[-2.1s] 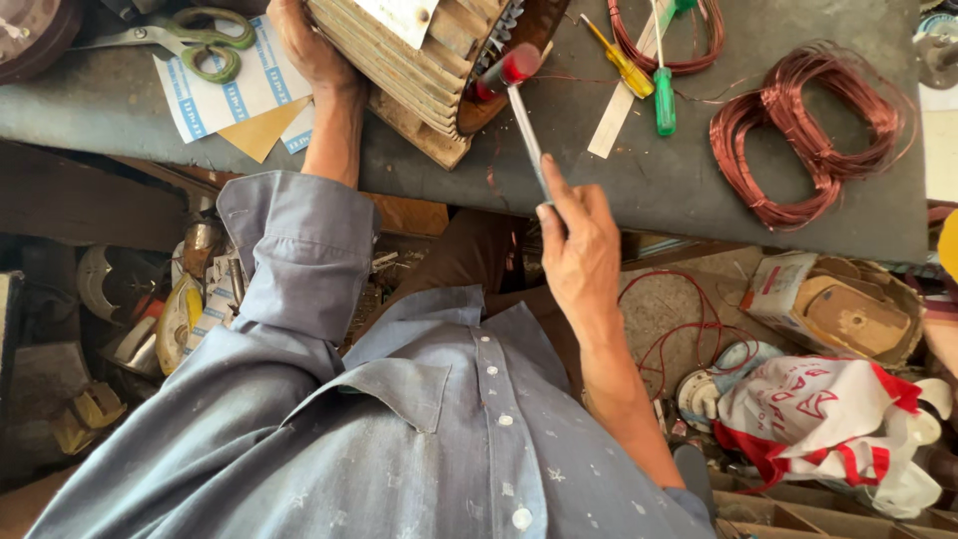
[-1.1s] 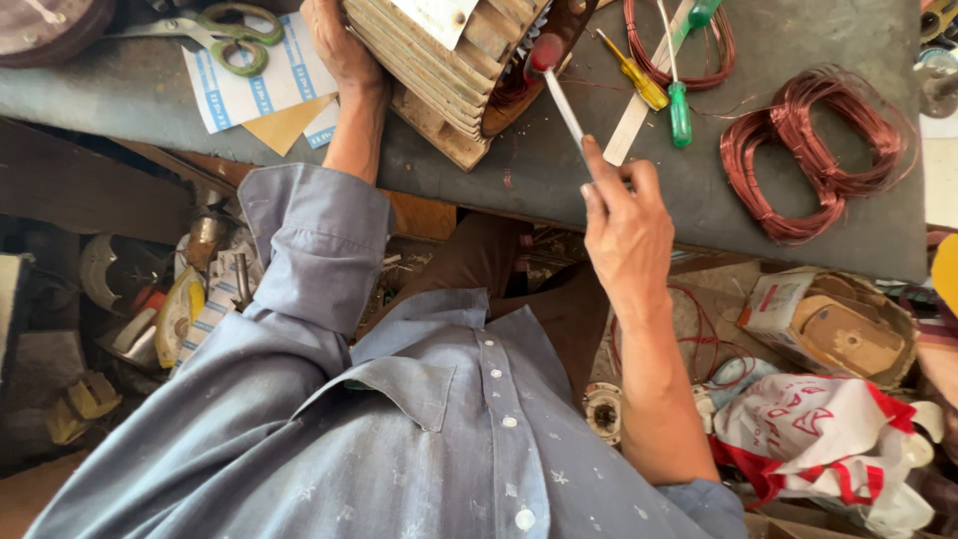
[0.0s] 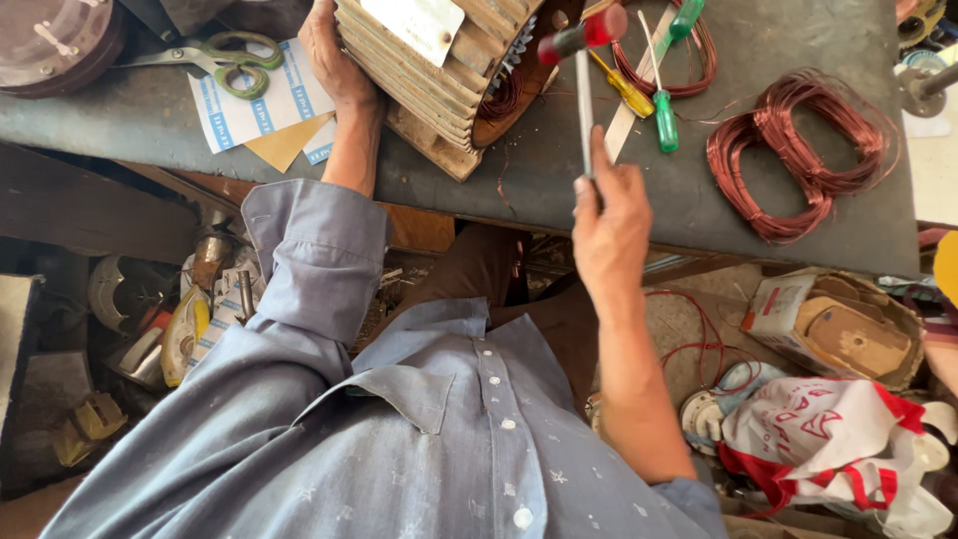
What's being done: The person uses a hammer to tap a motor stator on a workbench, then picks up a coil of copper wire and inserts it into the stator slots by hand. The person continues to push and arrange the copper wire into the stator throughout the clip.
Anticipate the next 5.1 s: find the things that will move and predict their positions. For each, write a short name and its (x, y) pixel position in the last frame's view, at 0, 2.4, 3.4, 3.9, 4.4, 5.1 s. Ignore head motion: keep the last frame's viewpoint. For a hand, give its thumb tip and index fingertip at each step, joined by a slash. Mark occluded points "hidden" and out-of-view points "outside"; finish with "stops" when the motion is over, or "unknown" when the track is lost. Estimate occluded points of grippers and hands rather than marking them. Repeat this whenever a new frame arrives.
red-headed mallet hammer: (585, 117) (658, 153) (771, 86) (841, 44) stops
copper wire coil: (663, 45) (663, 45) (663, 45) (663, 45) (666, 28) outside
green-handled screwdriver: (686, 19) (686, 19) (686, 19) hidden hidden (742, 50)
left hand: (331, 3)/outside outside outside (309, 0)/outside outside outside
right hand: (580, 185)/(592, 134) (649, 170)/(655, 140) unknown

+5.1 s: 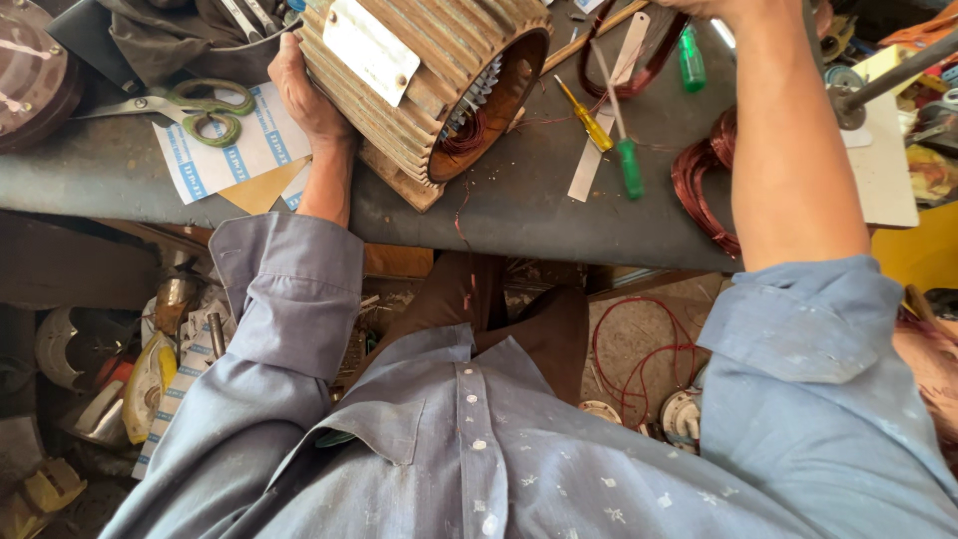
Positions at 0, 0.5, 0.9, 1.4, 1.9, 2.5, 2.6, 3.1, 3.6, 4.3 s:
ribbed motor stator: (422, 78) (418, 70) (398, 104) stops
copper wire coil: (629, 42) (639, 55) (640, 76) (643, 103) (683, 103) (580, 217) (570, 241) (530, 238) (539, 248) (515, 213)
green-handled screwdriver: (626, 153) (626, 153) (584, 131) (549, 112) (552, 85) stops
left hand: (278, 35)/(306, 22) (280, 26)/(296, 2) (520, 225)/(529, 158) (518, 146)/(546, 134) (672, 97)/(659, 43) (555, 146)/(568, 187) (521, 179)/(544, 221) (500, 220)/(525, 230) (525, 201)/(563, 217) (482, 116)/(539, 128)

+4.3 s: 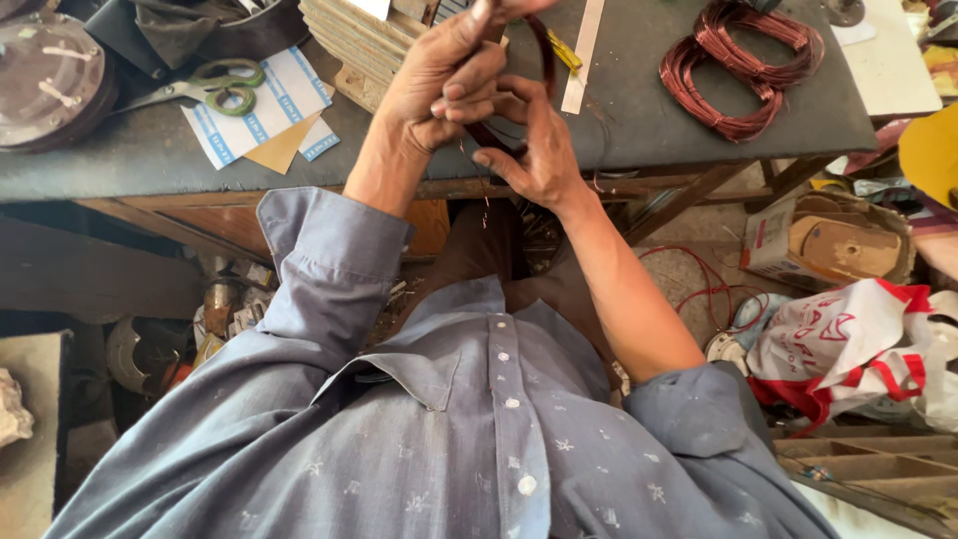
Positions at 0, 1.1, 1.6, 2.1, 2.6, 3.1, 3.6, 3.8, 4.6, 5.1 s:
copper wire coil: (512, 78) (510, 36) (505, 55) (501, 53) (505, 59) (503, 60) (510, 61) (518, 63) (506, 56) (512, 54)
left hand: (469, 8)/(525, 13) outside/(531, 17) outside/(534, 13) (506, 10)/(527, 1) (497, 60)/outside (504, 27)/outside outside outside outside outside
right hand: (472, 154)/(501, 87) (475, 137)/(499, 33) (479, 148)/(490, 132) (480, 139)/(482, 133) (465, 143)/(475, 133) (471, 141)/(490, 142) (477, 131)/(507, 107) (478, 123)/(509, 92) (486, 122)/(504, 108) (484, 121)/(506, 118)

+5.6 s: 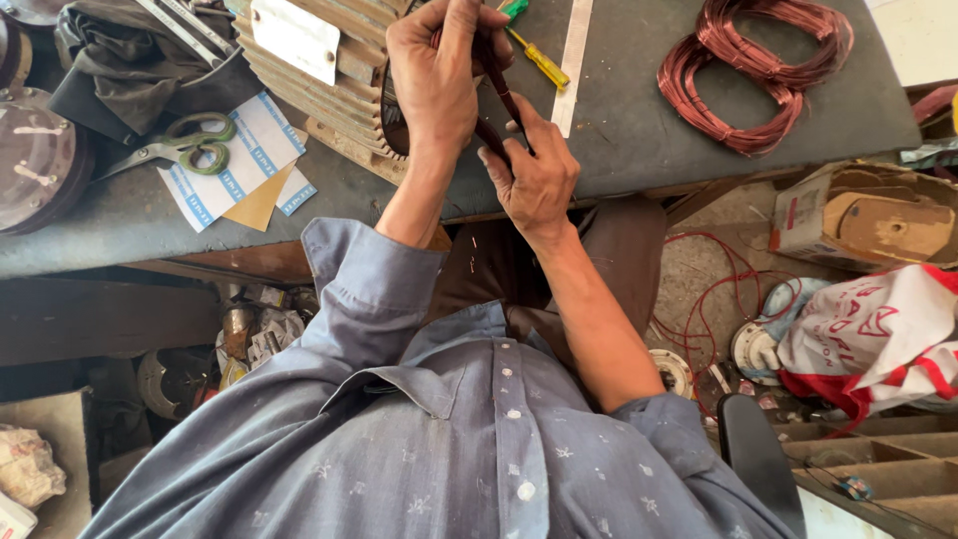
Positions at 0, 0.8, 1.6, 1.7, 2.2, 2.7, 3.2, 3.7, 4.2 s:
left hand: outside/(501, 23) (472, 100)/(489, 87) (470, 66)/(487, 65) (472, 62)/(490, 58) (446, 23)/(508, 17) (446, 5)/(495, 16) (453, 8)/(512, 8) (439, 13)/(516, 33) (418, 8)/(505, 32)
right hand: (476, 148)/(502, 145) (479, 157)/(492, 136) (477, 150)/(493, 155) (480, 162)/(488, 163) (467, 171)/(479, 152) (469, 153)/(477, 138) (470, 137)/(475, 121) (459, 150)/(475, 118) (455, 168)/(466, 155)

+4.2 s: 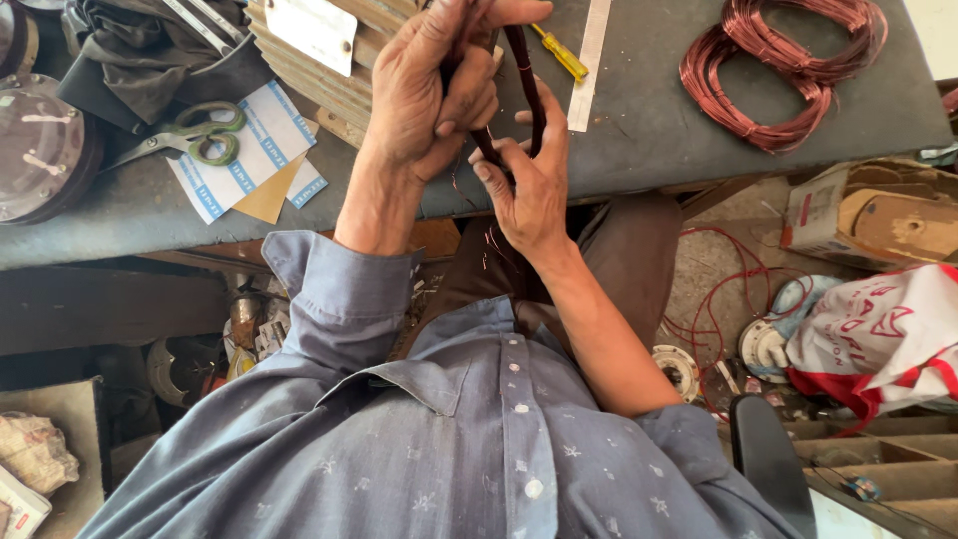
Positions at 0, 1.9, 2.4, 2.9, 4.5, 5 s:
ribbed motor stator: (332, 52) (343, 98) (338, 121) (335, 143) hidden hidden
copper wire coil: (501, 82) hidden (437, 89) (440, 95) (435, 111) (430, 111)
left hand: outside/(529, 25) (250, 21)/(276, 25) (243, 47)/(267, 49) (234, 72)/(257, 72) unknown
right hand: (469, 163)/(480, 150) (406, 101)/(428, 96) (425, 140)/(423, 88) (421, 128)/(421, 91) (428, 137)/(435, 109) (419, 126)/(432, 100)

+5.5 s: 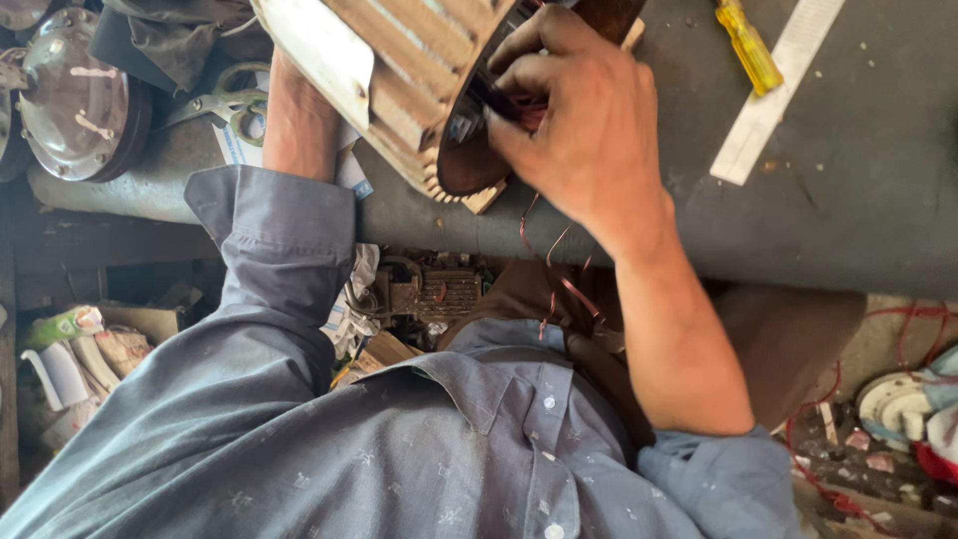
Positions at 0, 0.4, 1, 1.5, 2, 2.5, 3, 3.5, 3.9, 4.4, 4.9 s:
ribbed motor stator: hidden (425, 48) (374, 41) (342, 41) (330, 45) (332, 51) (335, 41) (356, 42) (378, 38) (391, 39) (406, 41)
copper wire coil: (516, 105) (497, 69) (470, 56) (454, 44) (438, 40) (433, 42) (435, 37) (444, 42) (473, 51) (492, 58) (506, 58)
right hand: (503, 115)/(508, 89) (512, 92)/(529, 53) (480, 84)/(494, 58) (471, 82)/(489, 52) (461, 78)/(474, 46) (456, 72)/(472, 35) (457, 72)/(478, 27) (467, 75)/(467, 4) (491, 81)/(495, 10) (501, 81)/outside (507, 86)/outside

